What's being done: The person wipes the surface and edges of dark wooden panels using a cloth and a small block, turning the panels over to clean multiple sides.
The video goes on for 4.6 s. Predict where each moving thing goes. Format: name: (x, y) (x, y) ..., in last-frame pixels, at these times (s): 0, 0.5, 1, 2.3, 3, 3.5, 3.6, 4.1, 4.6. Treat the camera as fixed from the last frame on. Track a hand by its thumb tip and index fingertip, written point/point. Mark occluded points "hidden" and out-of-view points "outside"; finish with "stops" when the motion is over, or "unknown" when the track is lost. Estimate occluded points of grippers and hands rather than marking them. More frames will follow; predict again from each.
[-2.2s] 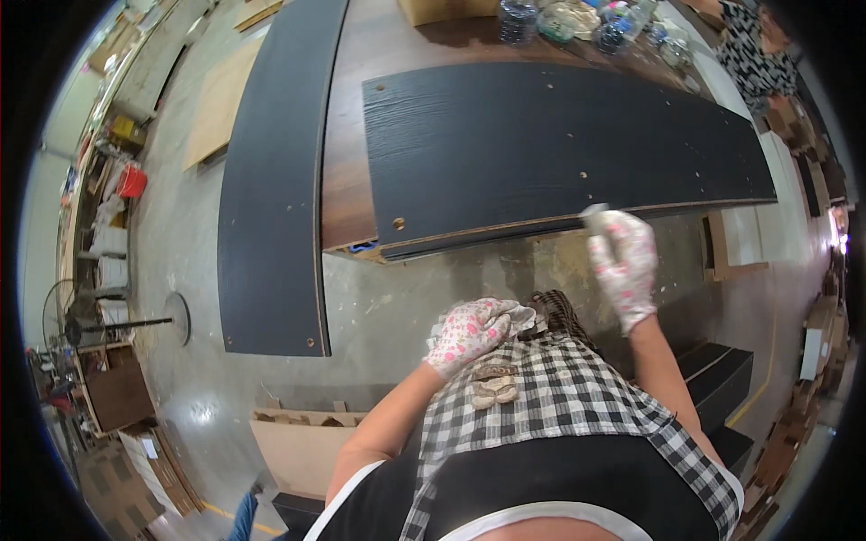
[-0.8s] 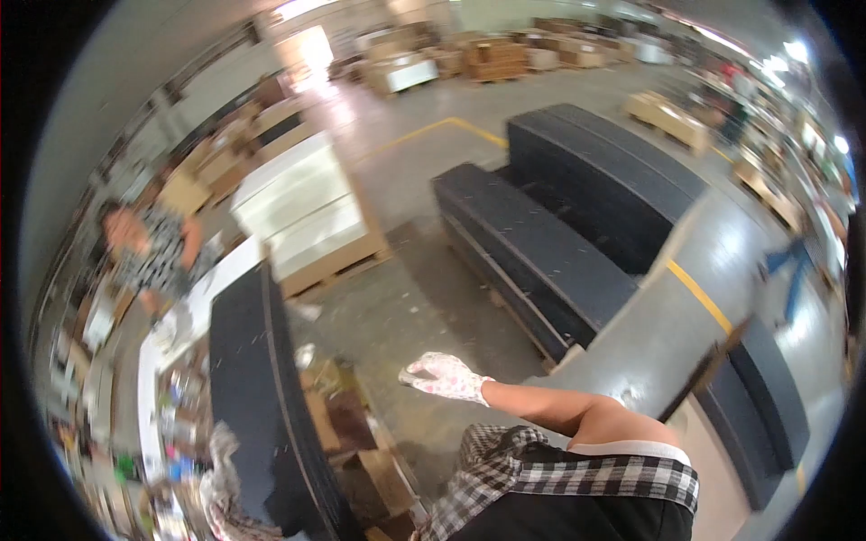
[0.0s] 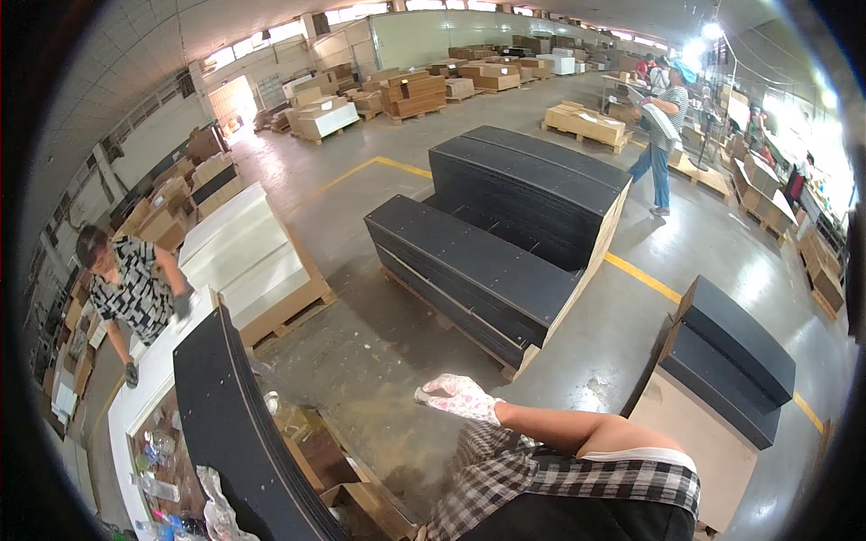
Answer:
crumpled white cloth: (216, 503) (215, 496) (214, 494) outside outside outside outside (236, 532) (214, 443)
small sanding block: (425, 395) (420, 415) (416, 425) (330, 536) (279, 459) (249, 409) (241, 371) (229, 331) (218, 307)
left hand: (207, 493)/(203, 481) (213, 517)/(208, 504) (213, 517)/(208, 504) outside outside outside outside outside (226, 460)/(216, 460)
right hand: (426, 401)/(426, 392) (419, 422)/(421, 411) (417, 432)/(415, 422) (349, 529)/(328, 527) (292, 457)/(279, 453) (264, 407)/(253, 402) (255, 381)/(245, 377) (236, 333)/(230, 327) (226, 307)/(221, 305)

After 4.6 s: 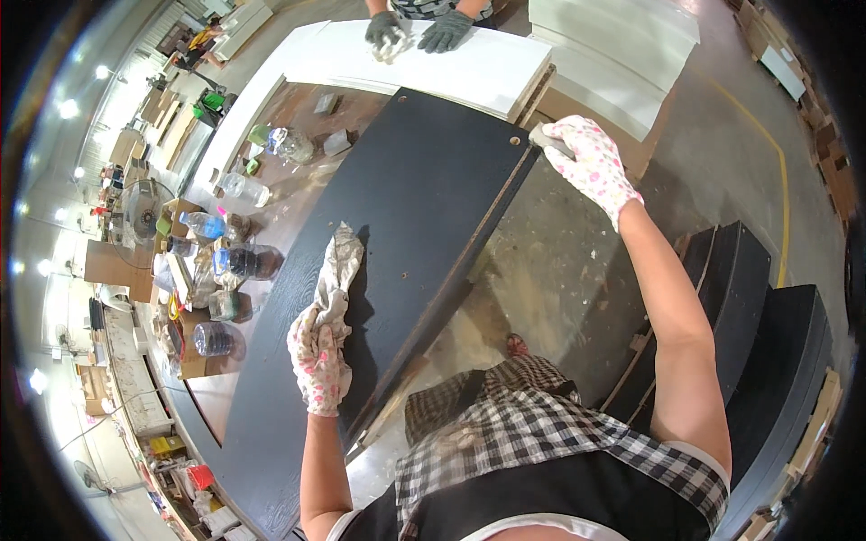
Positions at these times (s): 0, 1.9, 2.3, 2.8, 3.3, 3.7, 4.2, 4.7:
crumpled white cloth: (334, 287) (351, 502) (353, 522) (354, 513) (378, 464) (357, 410) (465, 203) (532, 177)
small sanding block: (543, 137) (297, 495) (276, 531) (321, 466) (445, 311) (619, 187) (650, 351) (653, 363)
left hand: (324, 332)/(315, 312) (347, 511)/(350, 494) (351, 529)/(349, 516) (344, 524)/(344, 510) (351, 494)/(346, 479) (386, 460)/(362, 427) (548, 236)/(561, 190) (516, 230)/(521, 188)
right hand: (552, 153)/(549, 138) (304, 495)/(297, 494) (280, 525)/(278, 527) (332, 470)/(323, 467) (469, 309)/(452, 311) (641, 204)/(630, 184) (649, 369)/(657, 352) (650, 381)/(656, 362)

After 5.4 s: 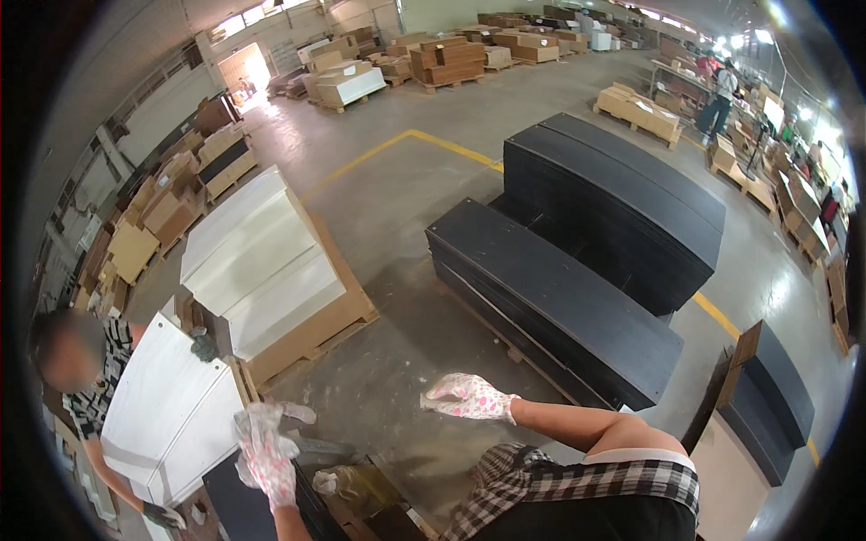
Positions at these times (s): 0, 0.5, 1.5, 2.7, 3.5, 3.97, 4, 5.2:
crumpled white cloth: (261, 427) (314, 509) hidden outside outside outside outside outside
small sanding block: (429, 402) (417, 426) outside outside outside outside outside hidden
long dark wooden panel: (241, 507) (241, 507) outside outside outside outside outside outside
left hand: (281, 457)/(269, 431) (343, 539)/(313, 523) unknown
right hand: (440, 406)/(434, 395) (429, 432)/(416, 418) outside outside outside outside outside unknown

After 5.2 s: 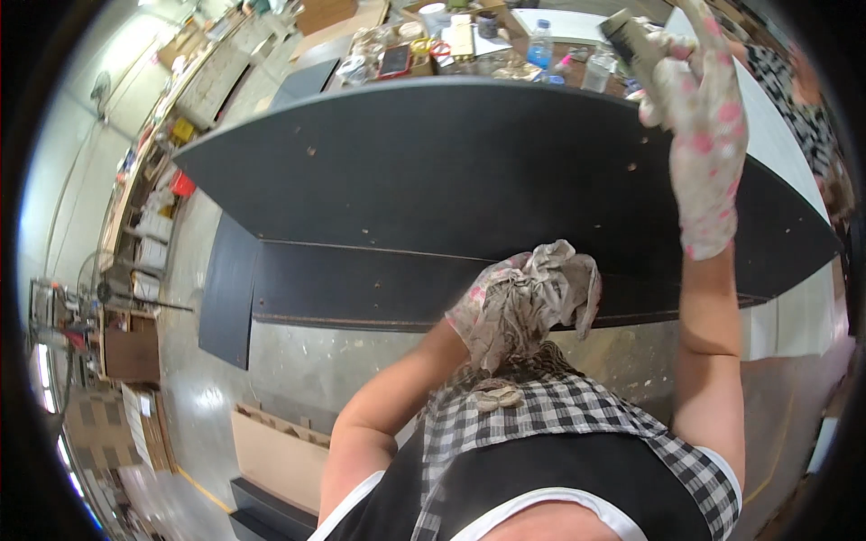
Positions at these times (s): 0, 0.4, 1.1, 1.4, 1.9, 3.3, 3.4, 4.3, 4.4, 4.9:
crumpled white cloth: (544, 295) (521, 219) (468, 118) (465, 118) (513, 162) (222, 266) (225, 278) (221, 309) (176, 301) (385, 193)
small sanding block: (633, 47) (727, 230) (760, 248) (813, 223) (779, 159) (776, 397) (770, 399) (697, 298) (700, 296) (701, 287)
long dark wooden panel: (507, 169) (528, 254) (566, 175) (549, 175) (527, 209) (492, 312) (500, 312) (519, 264) (512, 259) (513, 257)
left hand: (541, 274)/(555, 269) (484, 227)/(455, 118) (432, 95)/(408, 74) (448, 106)/(425, 69) (448, 149)/(427, 136) (187, 284)/(219, 253) (196, 289)/(225, 260) (169, 291)/(181, 280) (148, 283)/(145, 269) (394, 212)/(386, 182)
right hand: (664, 69)/(673, 12) (691, 263)/(830, 192) (743, 257)/(780, 245) (788, 230)/(842, 230) (781, 174)/(808, 143) (767, 428)/(796, 396) (757, 427)/(787, 405) (706, 306)/(726, 302) (709, 299)/(725, 292) (711, 290)/(723, 280)

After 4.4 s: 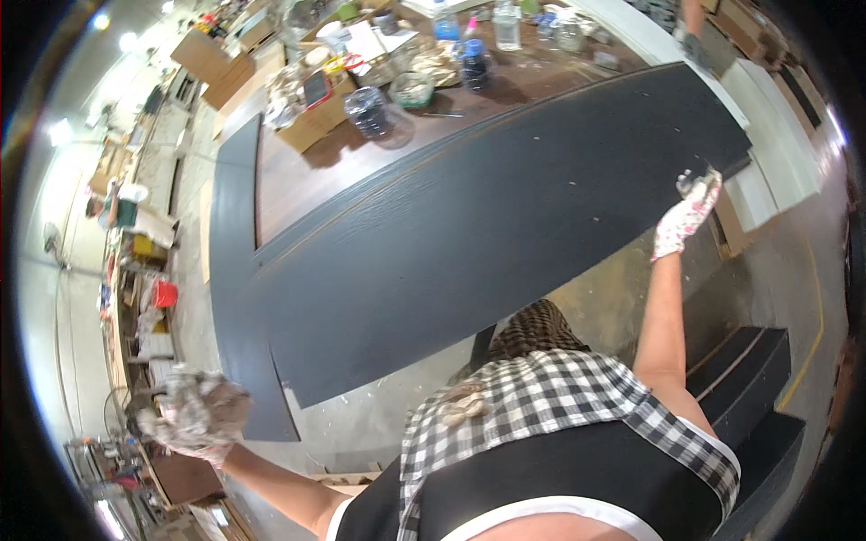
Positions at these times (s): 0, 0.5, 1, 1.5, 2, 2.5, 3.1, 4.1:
crumpled white cloth: (200, 406) (358, 212) (273, 255) (504, 165) (544, 117) (626, 103) (688, 98) (650, 69)
small sanding block: (693, 184) (690, 175) (688, 178) (685, 178) (756, 198) (759, 220) (752, 233) (742, 224)
long dark wooden panel: (501, 230) (500, 228) (501, 228) (528, 210) (538, 188) stops
left hand: (165, 400)/(157, 387) (376, 227)/(355, 201) (280, 255)/(269, 250) (508, 175)/(492, 140) (555, 130)/(535, 100) (635, 113)/(622, 88) (693, 107)/(689, 86) (651, 74)/(648, 59)
right hand: (702, 183)/(712, 171) (700, 174)/(707, 160) (698, 171)/(701, 157) (699, 177)/(702, 163) (765, 206)/(759, 192) (767, 228)/(765, 220) (760, 240)/(760, 235) (745, 231)/(747, 229)

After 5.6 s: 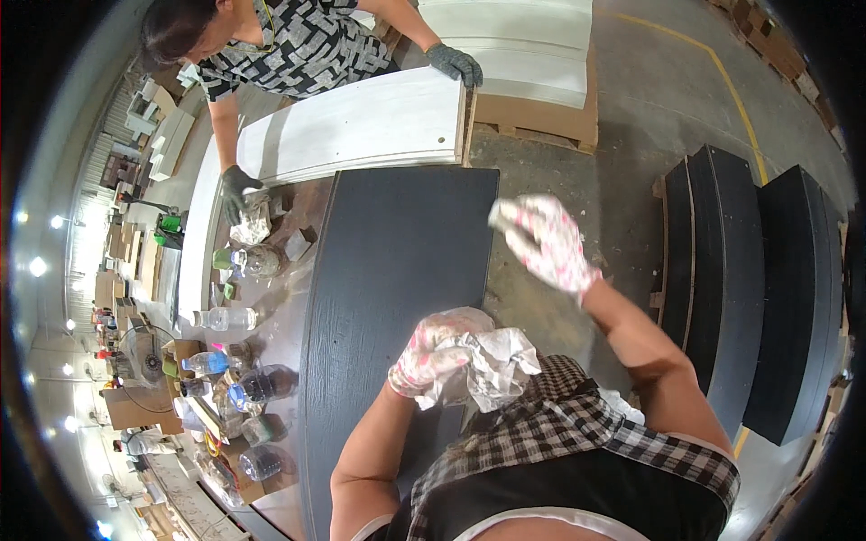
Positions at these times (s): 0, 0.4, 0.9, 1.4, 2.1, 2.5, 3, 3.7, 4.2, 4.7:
crumpled white cloth: (487, 365) (485, 401) (461, 446) (479, 493) outside (463, 540) outside outside outside outside
small sanding block: (502, 215) (488, 262) (475, 310) (474, 320) (450, 413) (432, 530) outside outside outside outside
left hand: (466, 359)/(484, 344) (461, 401)/(475, 381) (438, 454)/(454, 417) (451, 507)/(459, 477) outside outside/(452, 529) outside outside outside outside
right hand: (512, 237)/(503, 210) (499, 281)/(484, 252) (492, 325)/(476, 310) (486, 339)/(481, 333) (466, 431)/(464, 419) (437, 527)/(420, 528) outside outside outside outside

